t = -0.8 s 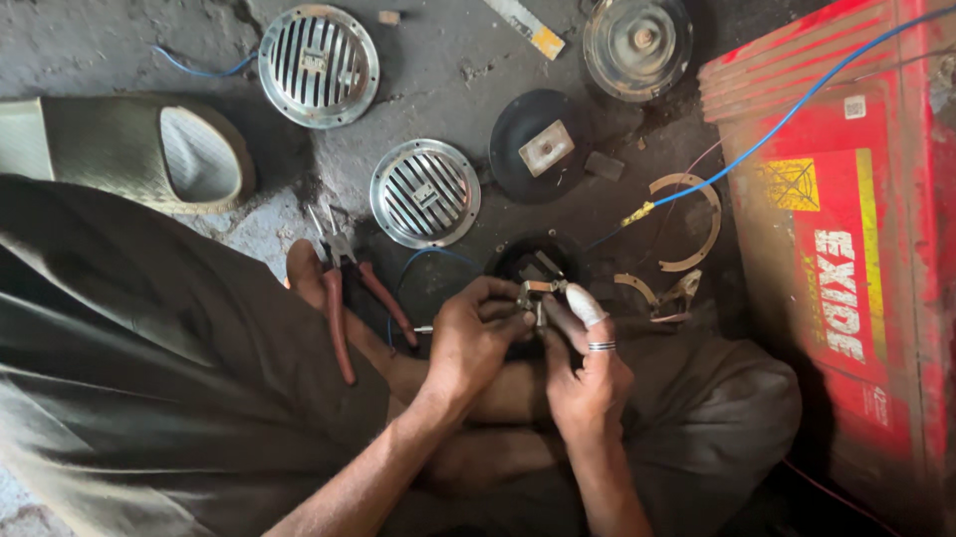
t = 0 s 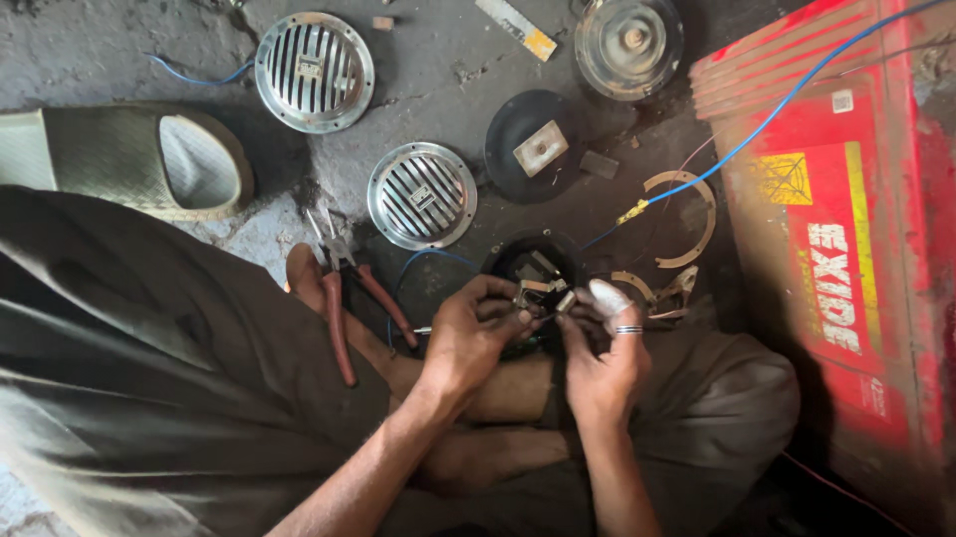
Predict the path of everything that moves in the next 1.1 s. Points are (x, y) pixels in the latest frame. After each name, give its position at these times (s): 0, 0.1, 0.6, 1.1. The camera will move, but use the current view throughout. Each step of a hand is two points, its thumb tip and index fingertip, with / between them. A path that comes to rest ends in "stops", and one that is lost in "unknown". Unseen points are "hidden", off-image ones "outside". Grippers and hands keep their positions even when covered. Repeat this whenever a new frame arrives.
metal horn contact breaker assembly: (530, 291) (534, 290) (526, 292) (404, 334)
small pale metal piece: (566, 301) (562, 300) (618, 323) (610, 284)
left hand: (528, 313)/(522, 294) (528, 313)/(522, 294) (515, 315)/(511, 281) (411, 348)/(411, 330)
right hand: (562, 316)/(594, 285) (561, 314)/(593, 282) (631, 348)/(641, 303) (584, 308)/(604, 273)

